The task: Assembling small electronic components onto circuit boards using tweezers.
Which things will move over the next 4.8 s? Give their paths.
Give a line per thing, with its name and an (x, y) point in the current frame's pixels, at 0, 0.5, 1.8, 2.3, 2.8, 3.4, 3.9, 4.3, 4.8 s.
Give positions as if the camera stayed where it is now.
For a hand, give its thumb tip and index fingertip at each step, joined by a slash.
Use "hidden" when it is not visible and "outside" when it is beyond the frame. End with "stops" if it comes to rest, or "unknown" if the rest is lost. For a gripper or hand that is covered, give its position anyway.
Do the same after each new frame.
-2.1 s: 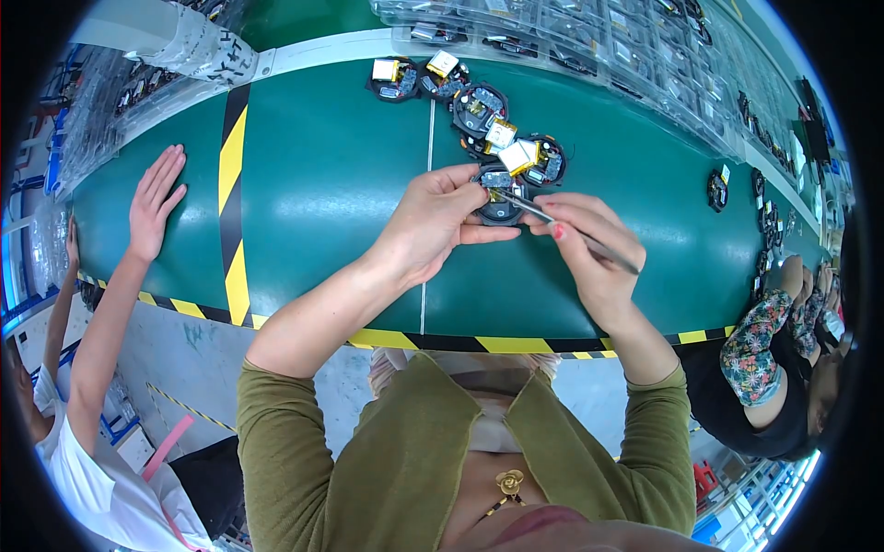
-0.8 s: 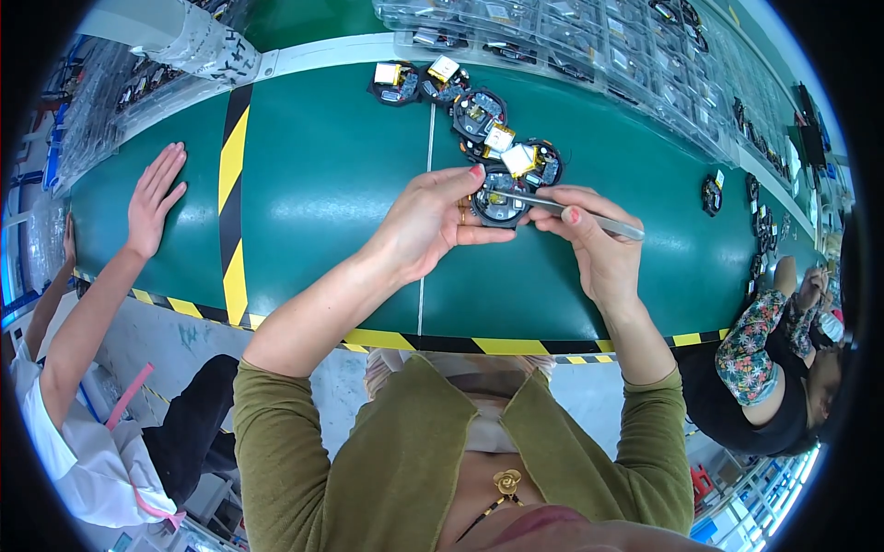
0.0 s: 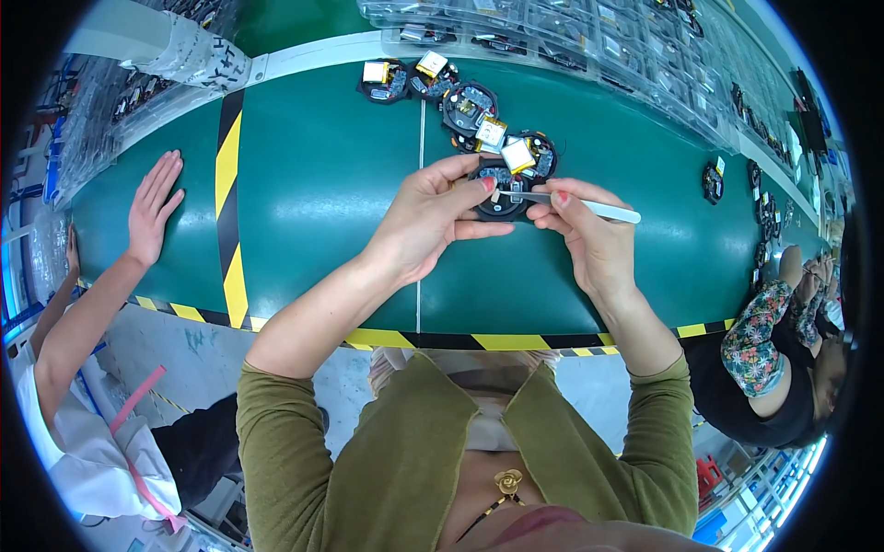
left hand: (485, 172)/(504, 171) (473, 161)/(500, 168) (471, 155)/(500, 159) (469, 155)/(498, 162) (475, 160)/(500, 164) (487, 168)/(503, 168) (475, 161)/(503, 170) (484, 171)/(510, 179) (477, 162)/(502, 171)

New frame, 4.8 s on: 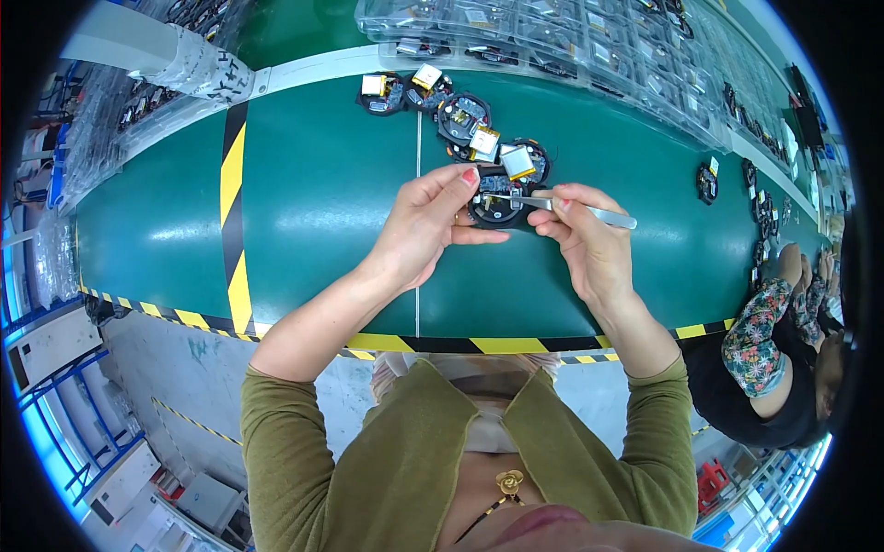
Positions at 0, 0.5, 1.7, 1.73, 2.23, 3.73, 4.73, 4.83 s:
metal tweezers: (564, 207) (565, 206) (530, 246) (520, 251) (498, 253) hidden (580, 194) (561, 191)
round black circuit module with battery: (497, 200) (496, 202) (484, 184) (484, 185) (500, 189) (685, 190) stops
round black circuit module with battery: (526, 161) (526, 161) (526, 161) (526, 161) (526, 161) (491, 184) (477, 182) (476, 183)
left hand: (471, 170)/(496, 178) (474, 173)/(500, 178) (464, 167)/(486, 165) (465, 168)/(487, 165) (476, 175)/(496, 175) (487, 188)/(505, 154) (464, 177)/(488, 152) (466, 180)/(491, 156)
right hand: (568, 203)/(555, 188) (572, 201)/(558, 186) (526, 242)/(507, 222) (517, 248)/(499, 235) (491, 247)/(485, 260) (525, 194)/(529, 178) (628, 182)/(579, 175) (570, 189)/(551, 173)

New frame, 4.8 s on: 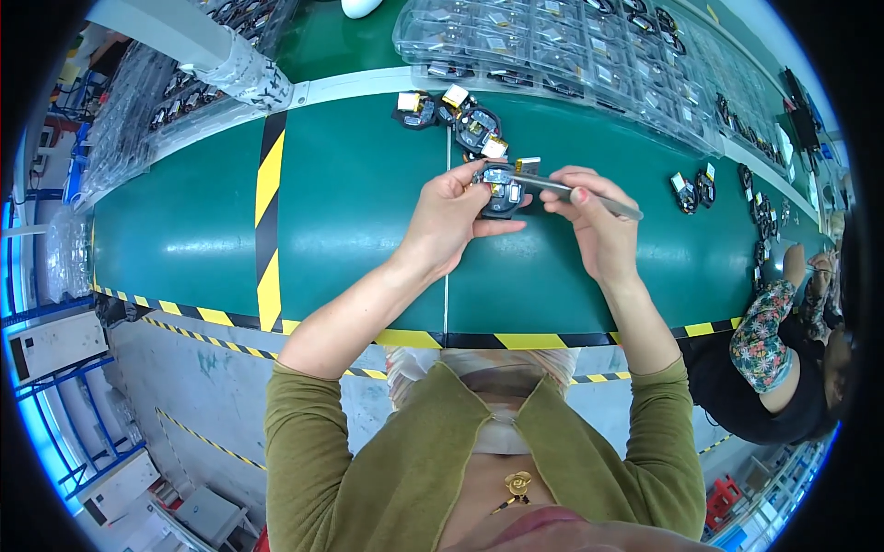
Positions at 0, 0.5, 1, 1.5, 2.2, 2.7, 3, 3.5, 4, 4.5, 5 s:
metal tweezers: (575, 193) (570, 196) (564, 222) (563, 217) (566, 195) (566, 196) (567, 196) (569, 196) (571, 192) (573, 191) (519, 251)
left hand: (491, 188)/(512, 167) (495, 189)/(513, 174) (496, 190)/(514, 176) (496, 191)/(511, 176) (497, 186)/(513, 175) (501, 187)/(513, 174) (502, 192)/(513, 176) (504, 195)/(517, 178) (507, 196)/(521, 182) (507, 191)/(519, 180) (495, 178)/(512, 174)
right hand: (582, 191)/(565, 179) (566, 190)/(552, 178) (547, 217)/(541, 203) (550, 214)/(543, 201) (563, 196)/(553, 180) (565, 190)/(553, 178) (565, 189)/(553, 179) (567, 188)/(555, 179) (570, 184)/(560, 175) (570, 187)/(562, 174) (521, 244)/(503, 244)

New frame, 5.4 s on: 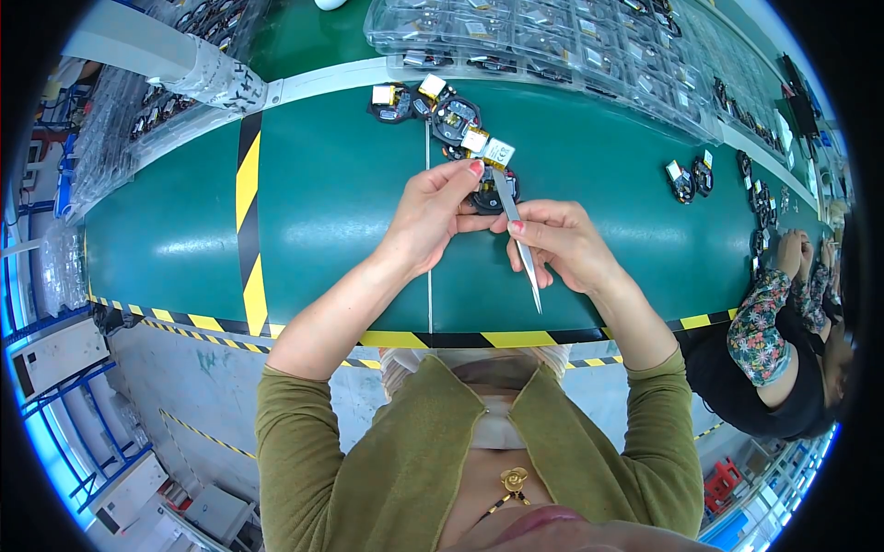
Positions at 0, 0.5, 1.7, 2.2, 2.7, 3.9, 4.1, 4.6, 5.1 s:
metal tweezers: (518, 237) (510, 247) hidden (501, 191) (529, 202) (552, 191) (553, 192) (543, 207) (540, 212)
round black circuit module with battery: (493, 189) (495, 188) (691, 157) (707, 164) stops
round black circuit module with battery: (454, 120) (454, 120) (443, 108) (483, 155) (483, 178) (483, 188) (485, 190) (481, 188) (476, 182)
left hand: (471, 164)/(495, 173) (471, 169)/(491, 170) (435, 108)/(411, 92) (472, 136)/(473, 132) (491, 186)/(494, 137) (472, 182)/(494, 168) (476, 185)/(498, 172) (471, 185)/(493, 177) (467, 176)/(483, 167)
right hand: (515, 223)/(498, 230) (505, 234)/(491, 244) (679, 162)/(690, 156) (510, 188)/(512, 153) (530, 199)/(516, 174) (546, 185)/(530, 173) (544, 184)/(530, 170) (534, 205)/(523, 191) (523, 215)/(516, 197)

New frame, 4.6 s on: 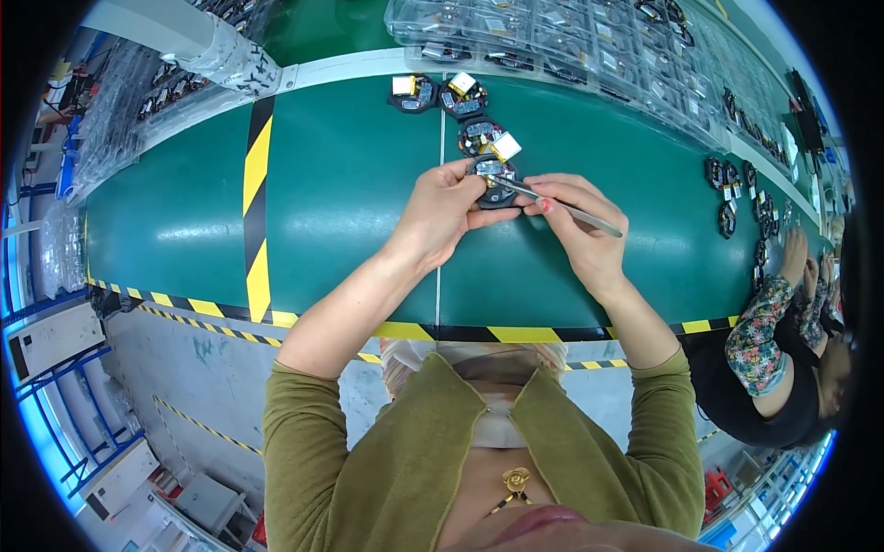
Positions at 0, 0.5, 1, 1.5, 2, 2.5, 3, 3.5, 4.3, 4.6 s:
metal tweezers: (557, 204) (553, 209) (553, 201) (558, 201) (553, 213) (556, 204) (554, 206) (560, 185) stops
right hand: (548, 201)/(537, 187) (536, 211)/(530, 193) (543, 200)/(534, 185) (548, 200)/(541, 184) (537, 210)/(532, 193) (546, 202)/(539, 186) (540, 205)/(534, 189) (562, 179)/(546, 167) (568, 174)/(551, 161) (569, 177)/(552, 162)

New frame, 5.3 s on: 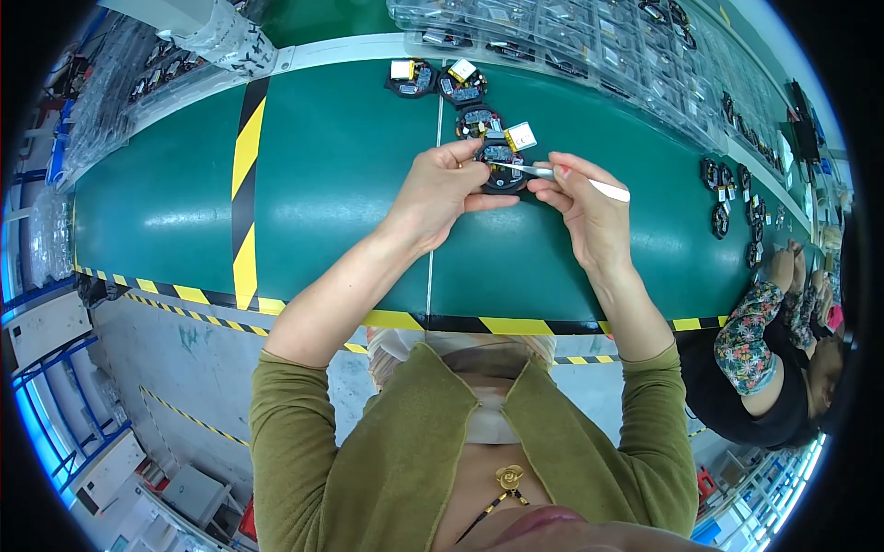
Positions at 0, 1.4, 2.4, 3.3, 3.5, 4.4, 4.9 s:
metal tweezers: hidden (509, 230) (628, 176) (601, 176) (597, 169) (572, 182) (556, 182)
round black circuit module with battery: (501, 167) (500, 165) (633, 159) (695, 165) stops
round black circuit module with battery: (479, 124) (479, 124) (480, 127) (548, 186) (549, 187) (487, 168) (493, 172)
left hand: (489, 163)/(507, 153) (489, 149)/(507, 151) (479, 128)/(455, 109) (549, 202)/(554, 156) (551, 193)/(555, 156) (479, 163)/(490, 134) (483, 164)/(508, 155)

